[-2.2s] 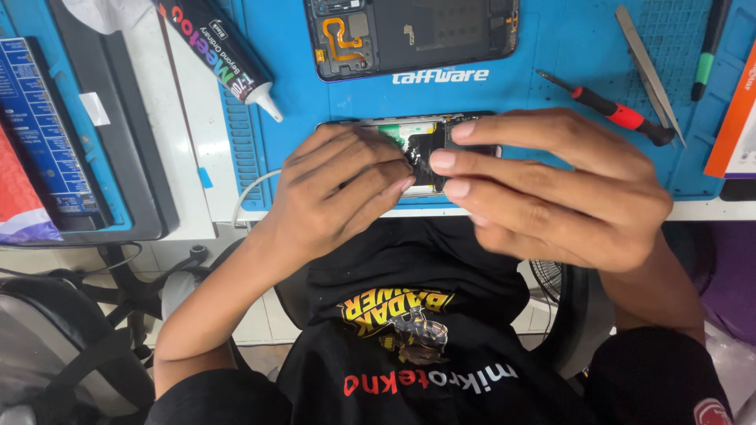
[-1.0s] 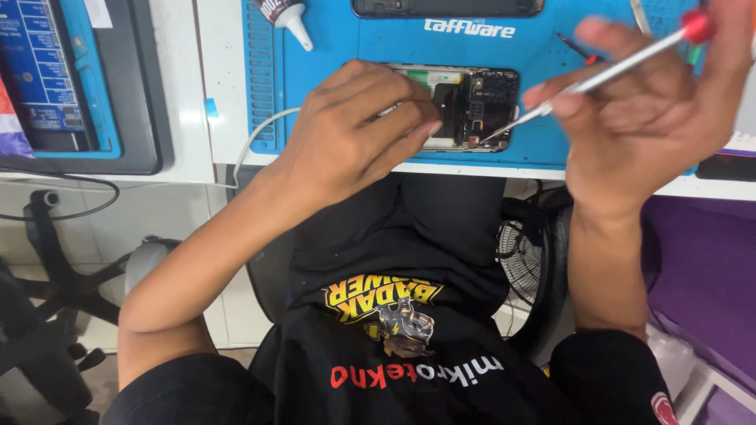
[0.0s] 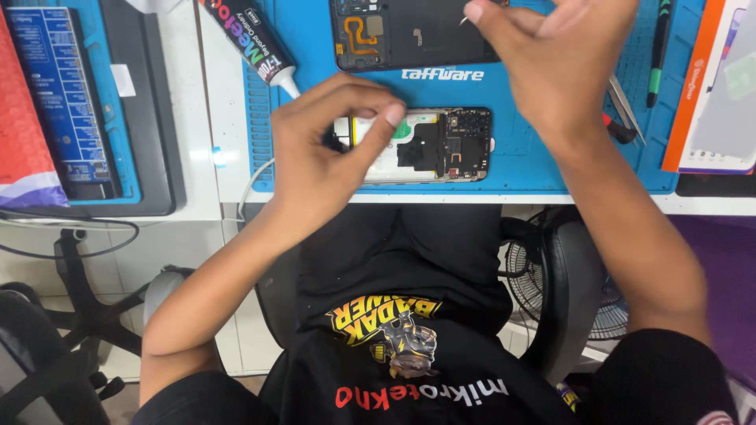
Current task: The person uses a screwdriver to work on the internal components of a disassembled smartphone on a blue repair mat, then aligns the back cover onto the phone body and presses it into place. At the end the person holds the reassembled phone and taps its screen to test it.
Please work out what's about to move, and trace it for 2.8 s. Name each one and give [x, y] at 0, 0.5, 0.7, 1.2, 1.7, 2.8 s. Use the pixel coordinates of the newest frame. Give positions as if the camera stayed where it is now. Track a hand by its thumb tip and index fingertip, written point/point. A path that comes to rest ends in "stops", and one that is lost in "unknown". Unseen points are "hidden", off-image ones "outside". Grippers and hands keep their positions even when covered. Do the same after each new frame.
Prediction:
silver precision screwdriver with red cap: [470, 14] outside outside hidden hidden hidden
left hand: [397, 114]/[393, 109] [380, 97]/[403, 102] [385, 95]/[407, 101] [380, 44]/[378, 43] [421, 33]/[435, 25] [400, 30]/[400, 17]
right hand: outside [448, 7]/outside [450, 5]/outside outside outside outside/[560, 17]

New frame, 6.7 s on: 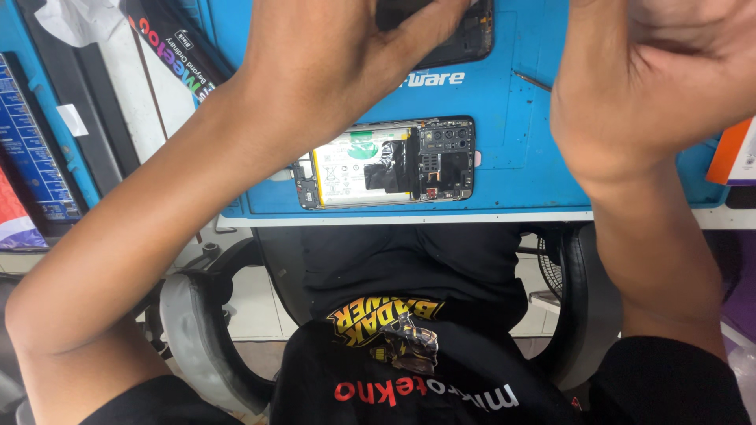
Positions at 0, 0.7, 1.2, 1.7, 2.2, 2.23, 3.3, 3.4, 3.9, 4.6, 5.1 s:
silver precision screwdriver with red cap: hidden [590, 59] [542, 96] [529, 102] [504, 135] [503, 133] [505, 127] [516, 136] [518, 129] [501, 166] [478, 193]
right hand: outside/[578, 4] [524, 94]/[633, 45] [495, 105]/[609, 46] [486, 116]/[579, 53] [490, 144]/[523, 130] [492, 137]/[519, 128] [491, 130]/[528, 107] [502, 117]/[522, 110] [509, 130]/[553, 101] [495, 158]/[521, 140] [470, 212]/[498, 200]

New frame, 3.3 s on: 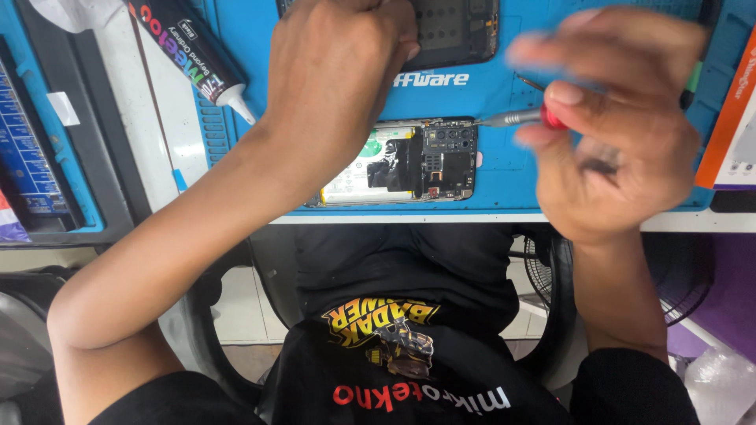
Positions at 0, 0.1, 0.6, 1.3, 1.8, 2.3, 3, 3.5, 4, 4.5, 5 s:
silver precision screwdriver with red cap: [523, 117] [533, 127] [534, 120] [515, 158] [494, 183] [505, 180] [526, 166] [535, 161] [538, 126] [557, 103] [591, 87]
left hand: [398, 47]/[396, 44] [396, 45]/[399, 36] [370, 79]/[371, 72] [373, 149]/[355, 113] [387, 173]/[368, 152] [384, 176]/[366, 161] [384, 174]/[366, 165] [384, 174]/[366, 165] [380, 177]/[371, 160] [393, 183]/[384, 172] [411, 189]/[402, 175]
right hand: [508, 120]/[550, 96] [517, 109]/[543, 99] [523, 122]/[572, 91] [507, 150]/[538, 130] [484, 203]/[516, 188] [507, 176]/[532, 155] [524, 165]/[564, 130] [529, 167]/[580, 126] [530, 138]/[596, 64] [548, 108]/[631, 23] [581, 88]/[672, 7]

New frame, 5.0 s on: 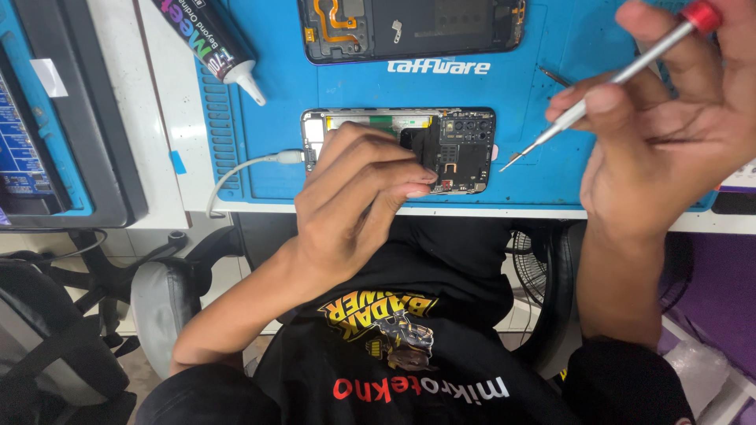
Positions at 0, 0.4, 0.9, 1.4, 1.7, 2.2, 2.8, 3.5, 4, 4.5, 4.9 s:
silver precision screwdriver with red cap: [612, 85] [638, 82] [608, 133] [606, 151] [607, 159] [609, 164] [613, 166] [600, 162] [596, 171] [591, 189] [555, 190]
left hand: [427, 184]/[420, 169] [426, 182]/[419, 166] [482, 211]/[477, 195] [493, 223]/[483, 212] [495, 238]/[484, 227] [494, 245]/[482, 233] [413, 195]/[405, 202] unknown
right hand: [601, 86]/[702, 7] [658, 71]/[702, 31] [630, 113]/[698, 64] [626, 139]/[712, 69] [627, 151]/[713, 81] [625, 168]/[719, 94] [597, 158]/[722, 159] [584, 152]/[694, 155] [577, 156]/[693, 165] [567, 175]/[671, 196] [517, 189]/[579, 193]

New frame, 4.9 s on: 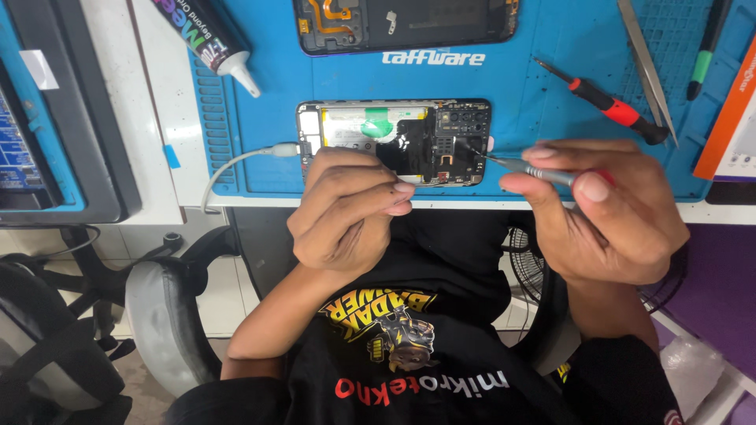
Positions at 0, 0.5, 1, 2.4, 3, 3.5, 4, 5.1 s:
silver precision screwdriver with red cap: [550, 175] [538, 176] [541, 170] [558, 172] [533, 203] [536, 193] [539, 182] [555, 134]
left hand: [410, 185]/[400, 188] [413, 185]/[400, 188] [418, 188]/[402, 184] [429, 179]/[410, 181] stops
right hand: [512, 177]/[575, 175] [508, 197]/[564, 187] [520, 199]/[580, 179] [546, 172]/[601, 148] [500, 201]/[542, 197] [517, 214]/[537, 199] [548, 182]/[594, 166] [533, 145]/[634, 84]

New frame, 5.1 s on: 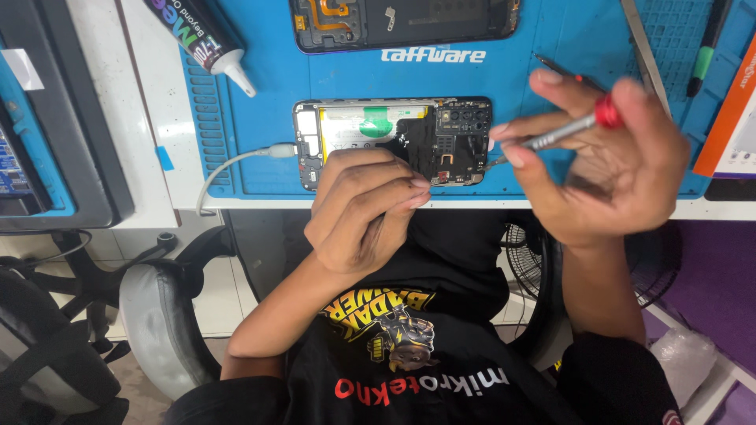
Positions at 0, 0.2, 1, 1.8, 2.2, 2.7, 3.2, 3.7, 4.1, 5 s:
silver precision screwdriver with red cap: [558, 135] [588, 95] [629, 124] [645, 188] [640, 159] [593, 174] [578, 175] [541, 205] [552, 197] [527, 191]
left hand: [432, 183]/[411, 180] [433, 182]/[411, 180] [433, 182]/[417, 179] [484, 222]/[489, 216] [459, 207]/[460, 202] [424, 193]/[412, 188] [421, 192]/[409, 187] [423, 194]/[409, 188] stops
right hand: [535, 145]/[640, 86] [554, 100]/[675, 40] [609, 122]/[721, 63] [622, 221]/[619, 168] [606, 164]/[755, 124] [557, 168]/[692, 165] [540, 174]/[658, 169] [574, 220]/[516, 173] [569, 211]/[543, 177] [500, 212]/[565, 204]

